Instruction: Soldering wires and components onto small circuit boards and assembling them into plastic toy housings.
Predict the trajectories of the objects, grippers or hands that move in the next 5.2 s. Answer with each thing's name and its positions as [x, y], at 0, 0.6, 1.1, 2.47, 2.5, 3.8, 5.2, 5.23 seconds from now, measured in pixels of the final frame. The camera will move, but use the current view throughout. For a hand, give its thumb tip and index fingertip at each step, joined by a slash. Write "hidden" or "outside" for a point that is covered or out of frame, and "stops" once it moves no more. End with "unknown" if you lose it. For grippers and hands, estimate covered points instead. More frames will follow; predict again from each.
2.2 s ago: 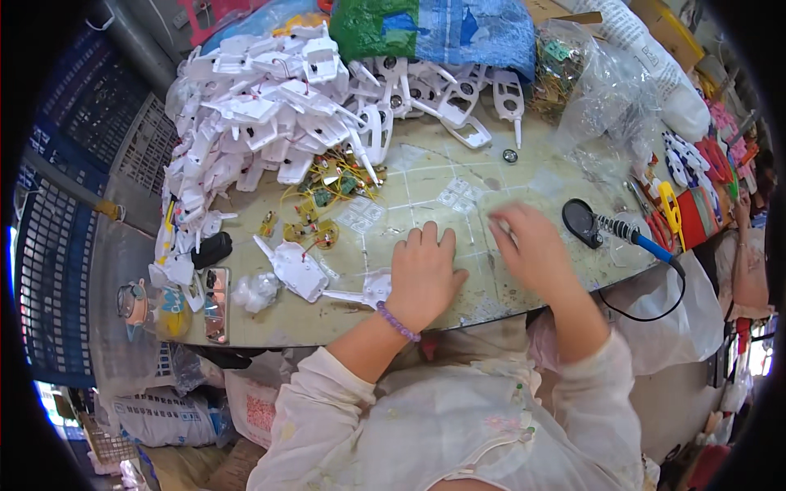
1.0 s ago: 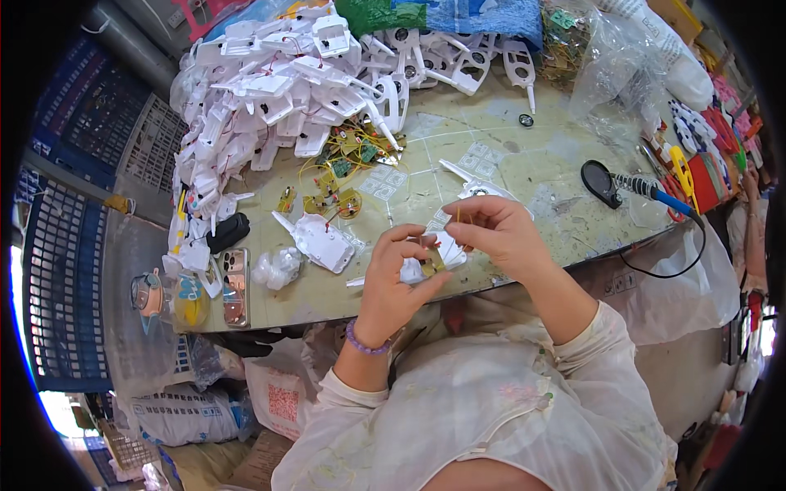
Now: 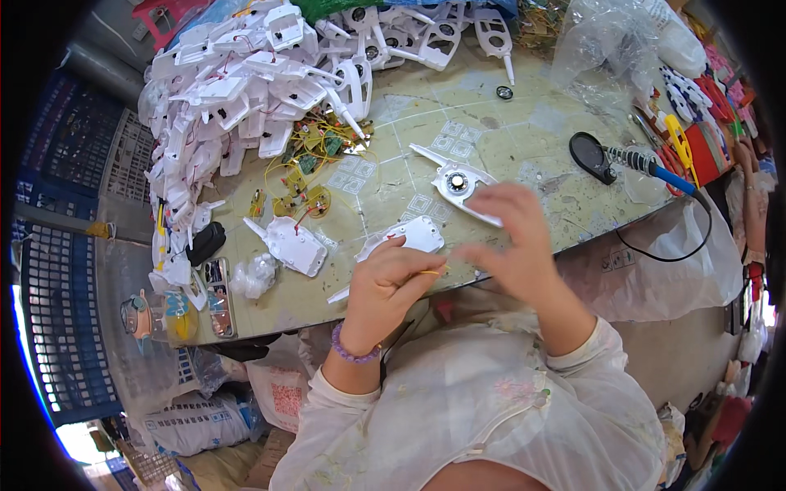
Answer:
blue-handled soldering iron: [657, 171] [657, 171] [688, 250] [518, 170] [518, 170] [545, 172] [531, 162] [531, 162]
white toy front shell with speaker: [467, 189] [475, 219] stops
left hand: [430, 278]/[440, 265] [452, 245]/[452, 237] [457, 228]/[454, 223] [460, 239]/[458, 234] [460, 239]/[458, 234] [467, 258]/[466, 246] [460, 233]/[459, 231] [460, 232]/[459, 230]
right hand: [460, 248]/[469, 206] [654, 191]/[667, 194] [708, 262]/[711, 265] [583, 233]/[573, 219] [583, 233]/[573, 218] [614, 211]/[598, 207] [581, 218]/[577, 213] [580, 219]/[577, 213]

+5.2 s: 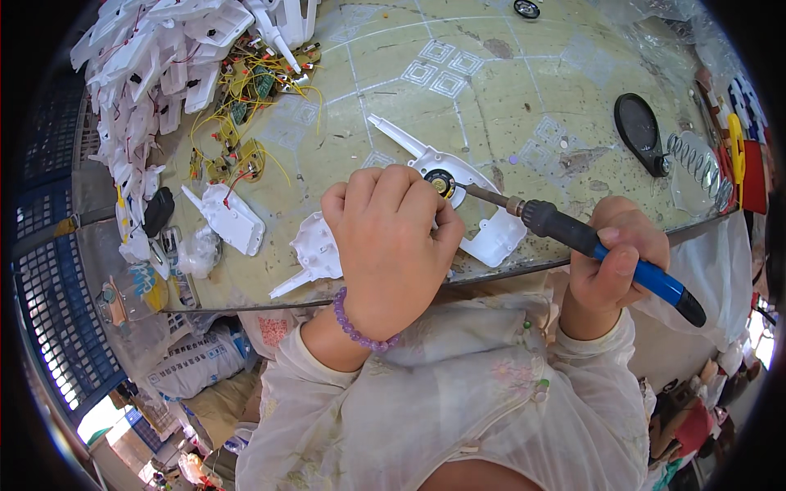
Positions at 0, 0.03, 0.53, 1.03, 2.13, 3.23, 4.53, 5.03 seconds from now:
blue-handled soldering iron: [577, 236] [577, 235] [570, 240] [579, 250] [750, 238] [728, 200] stops
white toy front shell with speaker: [457, 199] [457, 199] [457, 199] [457, 199] [457, 199] [422, 194] [338, 149] [349, 162]
white toy back shell with wires: [321, 244] [321, 244] [321, 244] [321, 244] [321, 244] [323, 229] [322, 188] [348, 193]
small circuit board with yellow wires: hidden hidden hidden hidden [396, 260] [326, 274] [306, 206] hidden
left hand: [435, 210]/[432, 211] [435, 209]/[432, 210] [433, 213]/[429, 209] [433, 213]/[428, 209] [344, 259]/[325, 241] [320, 243]/[312, 233] [292, 165]/[292, 151] [347, 198]/[323, 118]
right hand: [617, 257]/[613, 235] [616, 258]/[612, 235] [609, 268]/[603, 240] [619, 294]/[609, 256] unknown

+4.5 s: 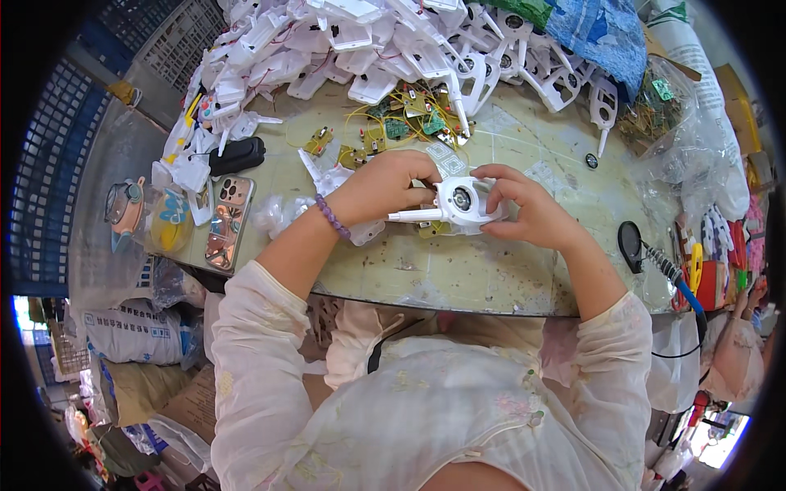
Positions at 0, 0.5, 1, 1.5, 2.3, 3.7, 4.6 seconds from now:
white toy front shell with speaker: [468, 200] [475, 212] [315, 318] hidden hidden hidden hidden
white toy back shell with wires: [452, 220] [474, 230] [321, 325] hidden hidden hidden hidden
white toy back shell with wires: [329, 180] [329, 180] [329, 180] [338, 204] [475, 269] [505, 288] [505, 288]
small circuit board with yellow wires: [319, 141] [319, 141] [319, 141] [319, 141] [324, 137] [541, 238] [537, 229]
left hand: [426, 193]/[431, 183] [453, 237]/[473, 175] [316, 345]/[319, 325] [325, 311]/[309, 303] [320, 144]/[309, 139] [503, 228]/[506, 231] [522, 200]/[524, 189]
right hand: [491, 231]/[496, 212] [508, 235]/[510, 208] [559, 271]/[561, 255] [365, 242]/[378, 217] [484, 305]/[507, 269] [549, 237]/[508, 237] [543, 242]/[540, 210]

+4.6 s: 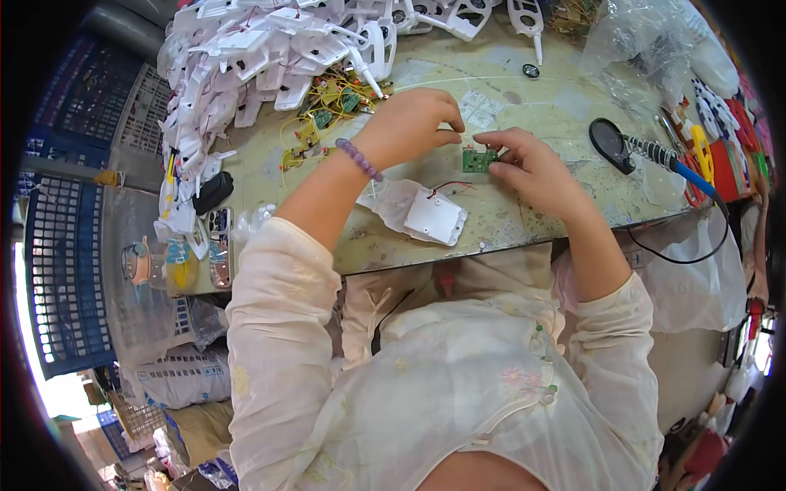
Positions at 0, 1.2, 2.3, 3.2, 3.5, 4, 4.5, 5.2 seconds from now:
blue-handled soldering iron: [677, 166] [677, 166] [677, 166] [677, 166] [677, 166] [676, 167] [674, 251] [567, 211]
left hand: [454, 137]/[452, 127] [459, 195]/[453, 194] [462, 197]/[459, 190] [455, 197]/[457, 187] [459, 197]/[459, 190] [460, 205]/[456, 202] [462, 194]/[465, 185] [462, 194]/[463, 187]
right hand: [495, 171]/[479, 140] [483, 216]/[487, 211] [481, 188]/[484, 158] [470, 250]/[464, 230] [458, 257]/[451, 240] [683, 161]/[691, 164] [694, 265]/[689, 263] [594, 240]/[592, 226]

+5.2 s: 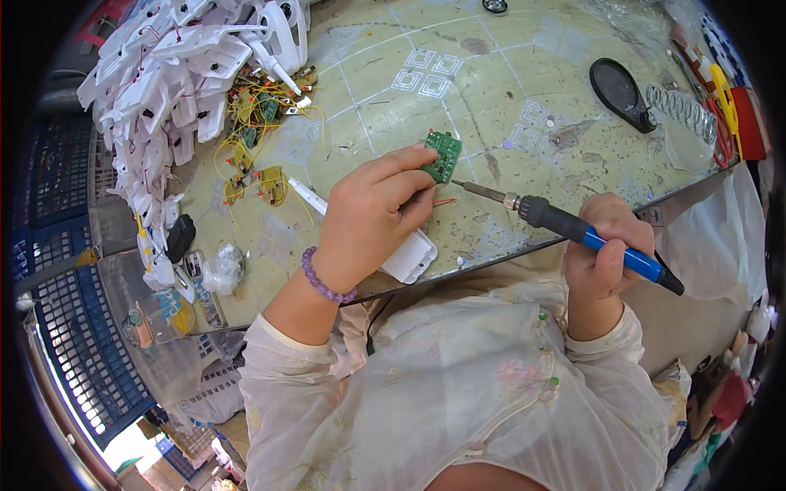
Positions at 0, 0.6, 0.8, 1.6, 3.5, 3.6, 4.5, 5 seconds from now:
blue-handled soldering iron: [570, 226] [560, 225] [560, 225] [557, 233] [582, 215] [581, 216] [567, 221] [567, 224]
right hand: [608, 249]/[606, 224] [590, 245]/[591, 227] [587, 246]/[588, 228] [586, 267]/[584, 234] [602, 227]/[604, 207] [599, 229]/[601, 209] [572, 230]/[580, 214] [571, 234]/[579, 218]

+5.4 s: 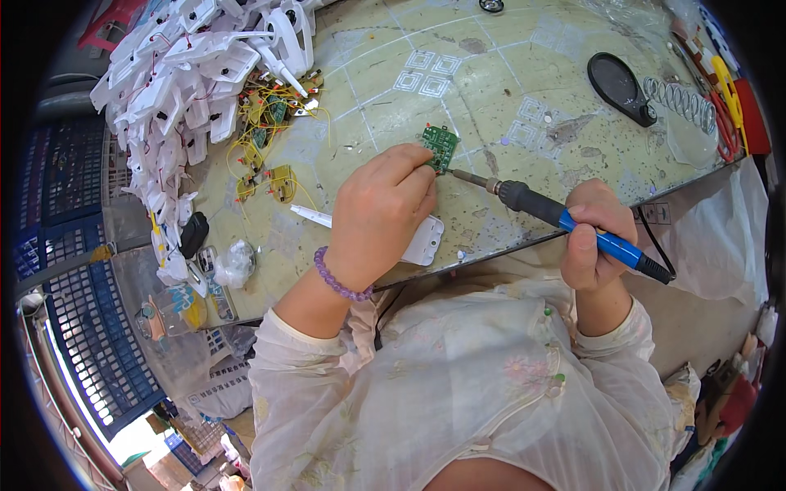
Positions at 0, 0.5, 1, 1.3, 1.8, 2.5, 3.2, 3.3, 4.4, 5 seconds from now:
blue-handled soldering iron: [560, 216] [618, 192] [755, 170] [721, 132] stops
small circuit board with yellow wires: [438, 147] [438, 149] [437, 147] [441, 148] [445, 145] [436, 144] [347, 222] [346, 224] hidden hidden
white toy front shell with speaker: hidden hidden outside outside outside [502, 133] [462, 191] [449, 190] [430, 180] [466, 178]
left hand: [426, 187]/[425, 176] [428, 183]/[429, 174] [426, 180]/[428, 173] [435, 183]/[434, 174] [437, 179]/[435, 172] [441, 168]/[420, 124] [364, 248]/[325, 195] [362, 251]/[325, 199] [396, 233]/[398, 207] [431, 237]/[436, 219]
right hand: [570, 229]/[577, 213] [667, 218]/[660, 196] unknown

